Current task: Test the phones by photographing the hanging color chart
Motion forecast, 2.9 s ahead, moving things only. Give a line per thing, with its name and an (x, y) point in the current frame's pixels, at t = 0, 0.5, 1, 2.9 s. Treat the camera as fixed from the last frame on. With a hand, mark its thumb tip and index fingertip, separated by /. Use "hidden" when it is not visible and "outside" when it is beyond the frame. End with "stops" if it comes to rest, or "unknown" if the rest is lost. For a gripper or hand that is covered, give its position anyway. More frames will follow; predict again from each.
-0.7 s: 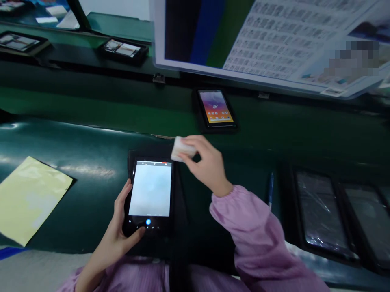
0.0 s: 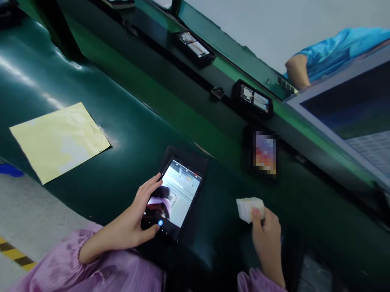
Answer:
white foam block: (249, 209) (249, 210) (248, 215) (252, 228)
left hand: (156, 220)/(163, 182) (157, 220)/(164, 183) (157, 220)/(164, 184) (142, 215)/(160, 186)

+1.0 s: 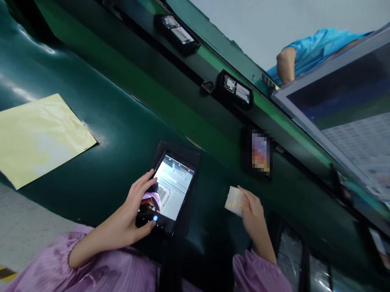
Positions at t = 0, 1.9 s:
white foam block: (236, 201) (240, 213)
left hand: (151, 214)/(157, 179) (136, 211)/(153, 181)

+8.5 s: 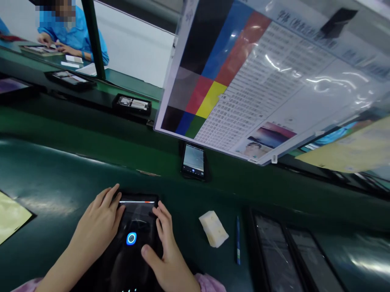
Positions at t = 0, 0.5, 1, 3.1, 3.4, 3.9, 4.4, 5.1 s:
black touchscreen phone: (194, 160) (194, 160) (208, 164) hidden hidden (262, 186) stops
black touchscreen phone: (132, 239) (134, 239) (133, 238) (241, 181) (214, 183) (213, 182) (213, 181) (216, 186)
right hand: (144, 245)/(154, 210) (149, 243)/(157, 208) (208, 184)/(208, 177) (272, 199)/(255, 170) (300, 209)/(269, 176) (299, 215)/(286, 182) (298, 214)/(287, 184) (304, 213)/(280, 180)

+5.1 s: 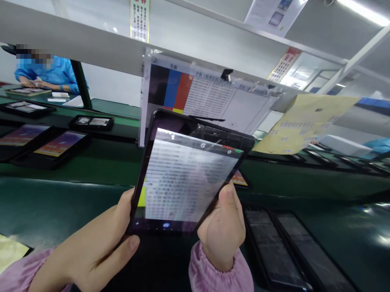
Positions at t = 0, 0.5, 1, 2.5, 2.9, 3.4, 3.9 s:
white foam block: hidden (223, 214) (214, 210) (163, 202) (163, 202) (163, 202) (175, 202)
black touchscreen phone: (188, 178) (152, 233) (137, 255) (136, 249) stops
right hand: (228, 179)/(217, 164) (190, 203)/(177, 206) (210, 206)/(219, 203) (158, 206)/(161, 192) (158, 205)/(160, 192) (157, 205)/(160, 192) (173, 201)/(177, 189)

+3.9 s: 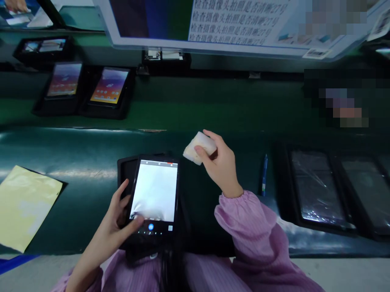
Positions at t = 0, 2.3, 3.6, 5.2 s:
white foam block: (199, 148) (211, 154) (217, 152) (223, 152)
black touchscreen phone: (155, 196) (320, 76) stops
phone in black tray: (109, 86) (146, 85) (168, 88) (201, 101)
left hand: (140, 208)/(125, 181) (177, 108)/(171, 97) (160, 114)/(159, 110) (188, 100)/(183, 101)
right hand: (197, 146)/(202, 132) (212, 142)/(216, 135) (226, 139)/(216, 136) (237, 141)/(228, 137)

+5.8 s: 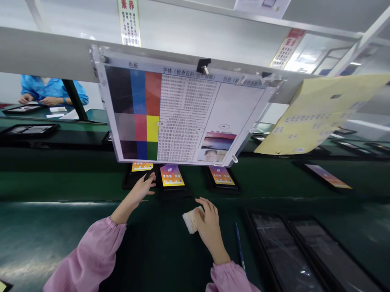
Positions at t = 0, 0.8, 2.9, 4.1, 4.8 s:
phone in black tray: (172, 175) (170, 175) (74, 278) (50, 288) (57, 275)
phone in black tray: (142, 167) (142, 167) (167, 163) (164, 180) (139, 236)
left hand: (157, 173)/(157, 174) (158, 181)/(160, 184) outside outside outside
right hand: (199, 208)/(195, 201) (184, 188)/(181, 182) (181, 185)/(186, 175) (184, 212)/(186, 201) (182, 282)/(178, 255)

